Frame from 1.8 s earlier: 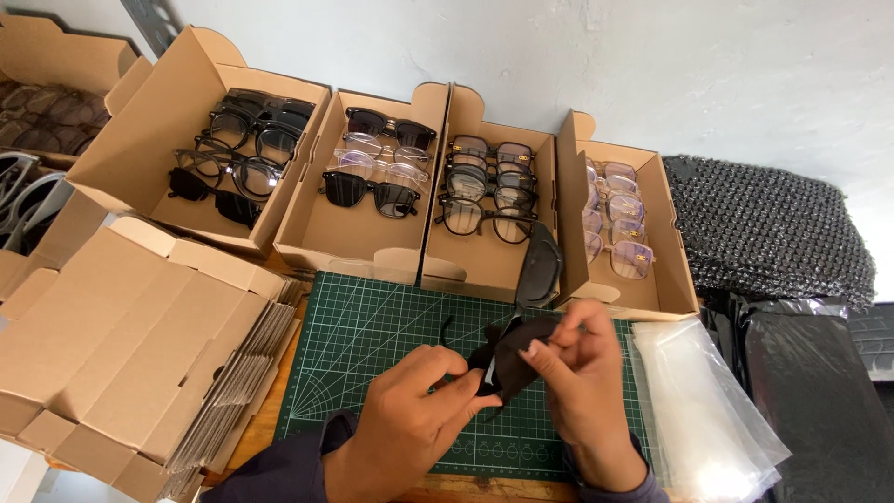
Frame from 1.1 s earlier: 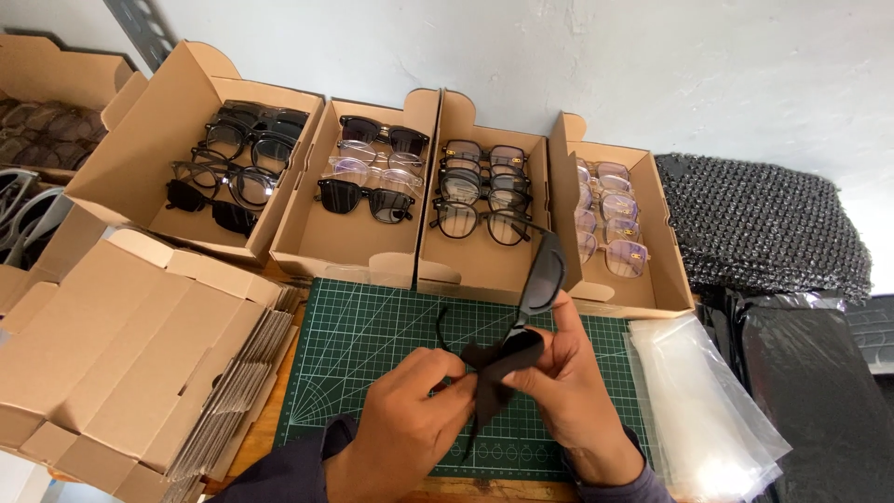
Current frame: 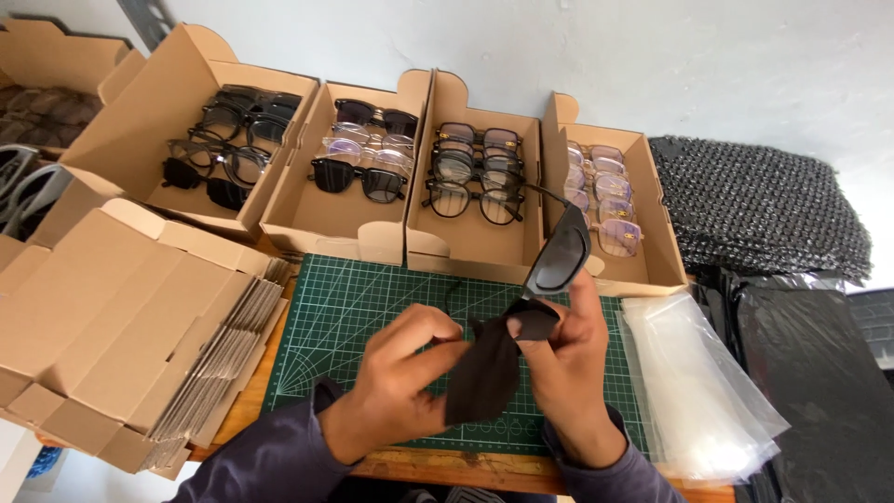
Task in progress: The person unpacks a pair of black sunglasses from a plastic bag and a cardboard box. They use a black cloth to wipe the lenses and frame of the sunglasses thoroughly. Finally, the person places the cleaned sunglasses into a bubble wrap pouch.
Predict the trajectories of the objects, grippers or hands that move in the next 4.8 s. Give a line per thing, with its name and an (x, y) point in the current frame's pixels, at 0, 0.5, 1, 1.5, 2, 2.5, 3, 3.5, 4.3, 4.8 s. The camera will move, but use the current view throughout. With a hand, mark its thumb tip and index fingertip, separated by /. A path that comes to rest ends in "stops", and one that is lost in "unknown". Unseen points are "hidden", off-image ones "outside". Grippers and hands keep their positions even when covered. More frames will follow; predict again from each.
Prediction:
black sunglasses: (538, 291) (518, 312) (538, 315) (540, 317) (541, 305) (534, 300) (532, 302) (541, 309) (546, 314) (548, 315)
black cleaning cloth: (489, 366) (486, 373) (507, 365) (504, 361) (514, 347) (503, 348) (499, 348) (511, 352) (507, 360) (520, 357)
left hand: (480, 365)/(471, 352) (475, 373)/(469, 365) (484, 369)/(501, 353) (480, 357)/(495, 346) (476, 352)/(488, 338) (474, 357)/(488, 332) (471, 352)/(488, 333) (482, 360)/(491, 343) (477, 358)/(489, 348) (478, 362)/(494, 350)
right hand: (508, 320)/(546, 248) (513, 352)/(540, 302) (530, 349)/(588, 300) (528, 342)/(603, 294) (520, 336)/(612, 268) (511, 344)/(586, 275) (505, 346)/(574, 268) (517, 346)/(592, 278) (513, 352)/(571, 288) (516, 348)/(590, 284)

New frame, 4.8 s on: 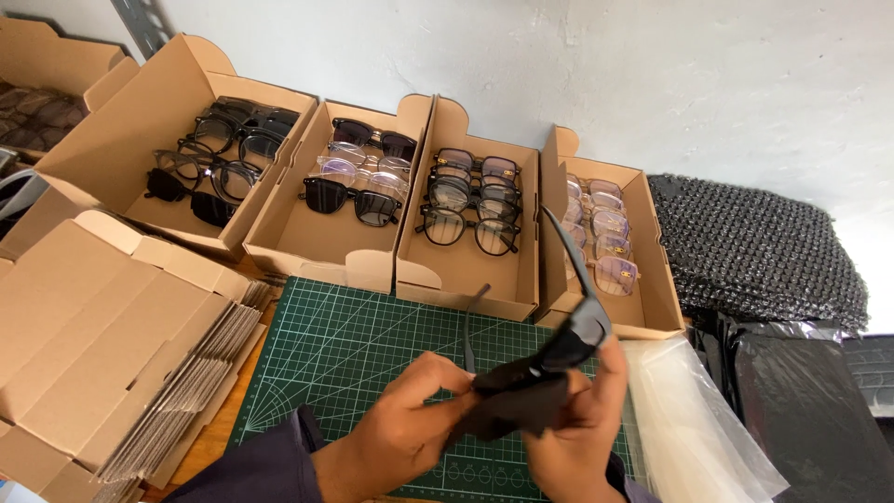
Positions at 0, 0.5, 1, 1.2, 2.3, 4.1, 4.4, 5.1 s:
black sunglasses: (545, 361) (498, 363) (479, 356) (458, 338) (479, 380) (495, 355) (498, 362) (491, 362)
black cleaning cloth: (513, 404) (502, 392) (531, 339) (539, 336) (639, 311) hidden (524, 437) (559, 433)
left hand: (467, 409)/(485, 396) (422, 359)/(431, 328) (417, 354)/(418, 332) (379, 323)/(383, 306) (426, 396)/(435, 374) (486, 434)/(485, 421) stops
right hand: (509, 393)/(590, 328) (524, 396)/(512, 368) (532, 352)/(514, 340) (540, 341)/(527, 326) (662, 314)/(676, 285) unknown

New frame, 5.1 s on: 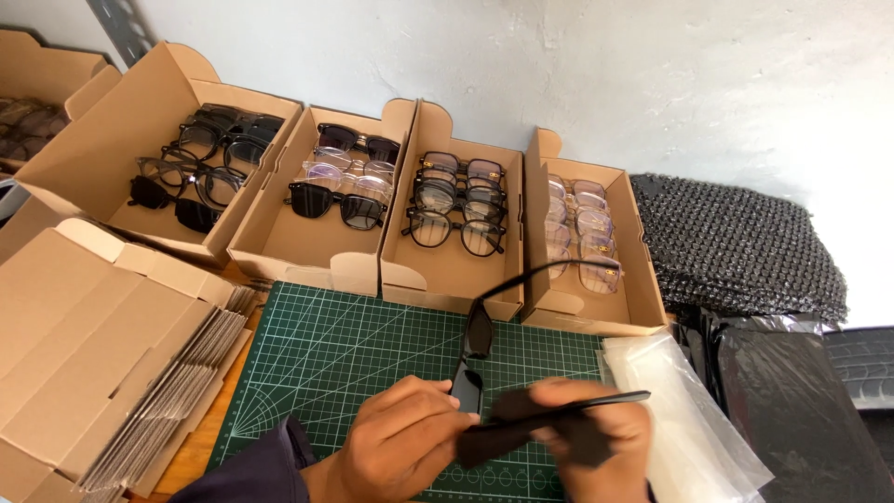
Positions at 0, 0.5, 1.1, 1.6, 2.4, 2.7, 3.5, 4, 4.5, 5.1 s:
black sunglasses: (472, 361) (469, 352) (456, 350) (452, 362) (478, 328) (468, 401) (493, 398) (505, 376) (529, 359) (704, 374)
black cleaning cloth: (531, 426) (512, 439) (535, 375) (488, 385) stops
left hand: (471, 429)/(470, 421) (473, 428)/(470, 422) (405, 384)/(404, 361) (378, 357)/(390, 343) (378, 347)/(395, 334) (382, 343)/(391, 314) (400, 357)/(408, 321) (415, 360)/(424, 333) (453, 378)/(483, 350) (683, 298)/(740, 251)
right hand: (533, 427)/(542, 396) (527, 429)/(514, 402) (563, 372)/(542, 338) (571, 350)/(598, 309) (596, 367)/(610, 351) (583, 344)/(614, 313) (613, 325)/(590, 313) (576, 367)/(564, 378) (554, 353)/(552, 350) (710, 392)/(720, 388)

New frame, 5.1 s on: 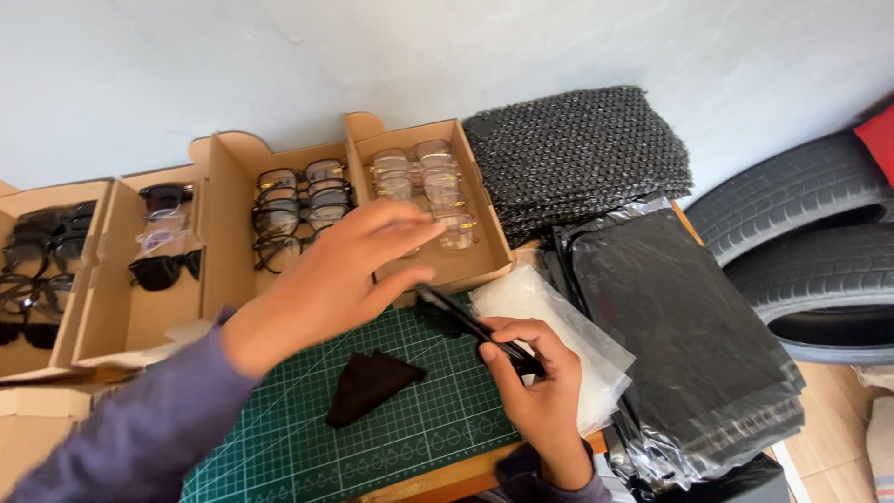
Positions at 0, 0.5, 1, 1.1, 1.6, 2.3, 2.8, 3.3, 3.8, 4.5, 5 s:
black sunglasses: (478, 331) (533, 315) (524, 319) (529, 331) (335, 399) (508, 401) (516, 376) (380, 371) (284, 335) (284, 355) (286, 351)
black bubble wrap pouch: (576, 151) (587, 147) (595, 81) (533, 67) (280, 294) (258, 296) stops
clear plastic bag: (559, 335) (559, 335) (559, 335) (559, 335) (559, 335) (543, 333) (522, 312) (351, 360) (260, 395) (274, 399) (292, 414)
left hand: (429, 278)/(452, 222) (518, 192)/(528, 172) (486, 105)/(493, 120) (409, 126)/(428, 130) (211, 438)/(201, 422) (512, 326)/(483, 316) (489, 302)/(497, 282) (298, 345)/(316, 304) (202, 364)/(210, 353) (225, 381)/(217, 360) (248, 392)/(259, 356)
right hand: (486, 345)/(492, 339) (553, 336)/(558, 336) (547, 349)/(552, 345) (550, 360)/(555, 352) (356, 422)/(373, 411) (525, 439)/(541, 430) (538, 407)/(554, 398) (406, 395)/(428, 375) (292, 342)/(301, 331) (292, 361)/(307, 345) (308, 342)/(323, 300)

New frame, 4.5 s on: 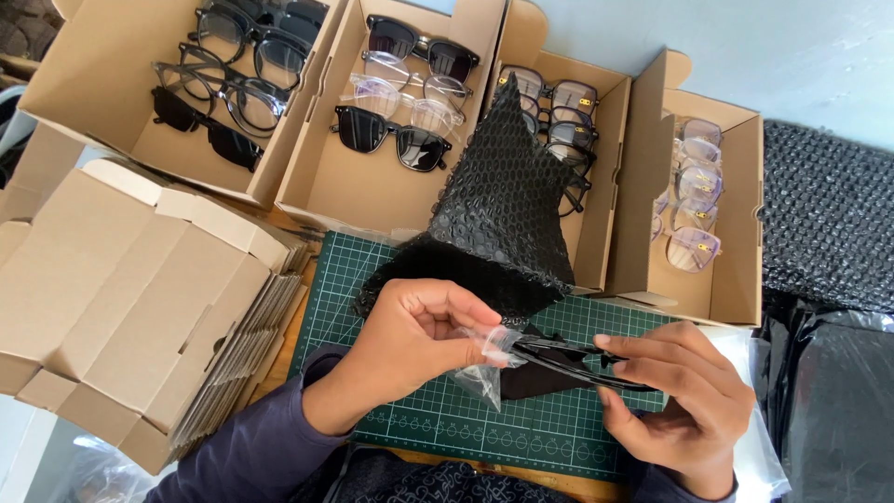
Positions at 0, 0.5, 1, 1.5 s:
clear plastic bag: (486, 363) (490, 381) (530, 394) (531, 379)
left hand: (502, 355)/(499, 327) (517, 378)/(526, 334) (535, 410)/(550, 353) (539, 413)/(550, 350)
right hand: (598, 382)/(617, 370) (611, 362)/(653, 327) (625, 341)/(634, 338) (636, 361)/(663, 353)

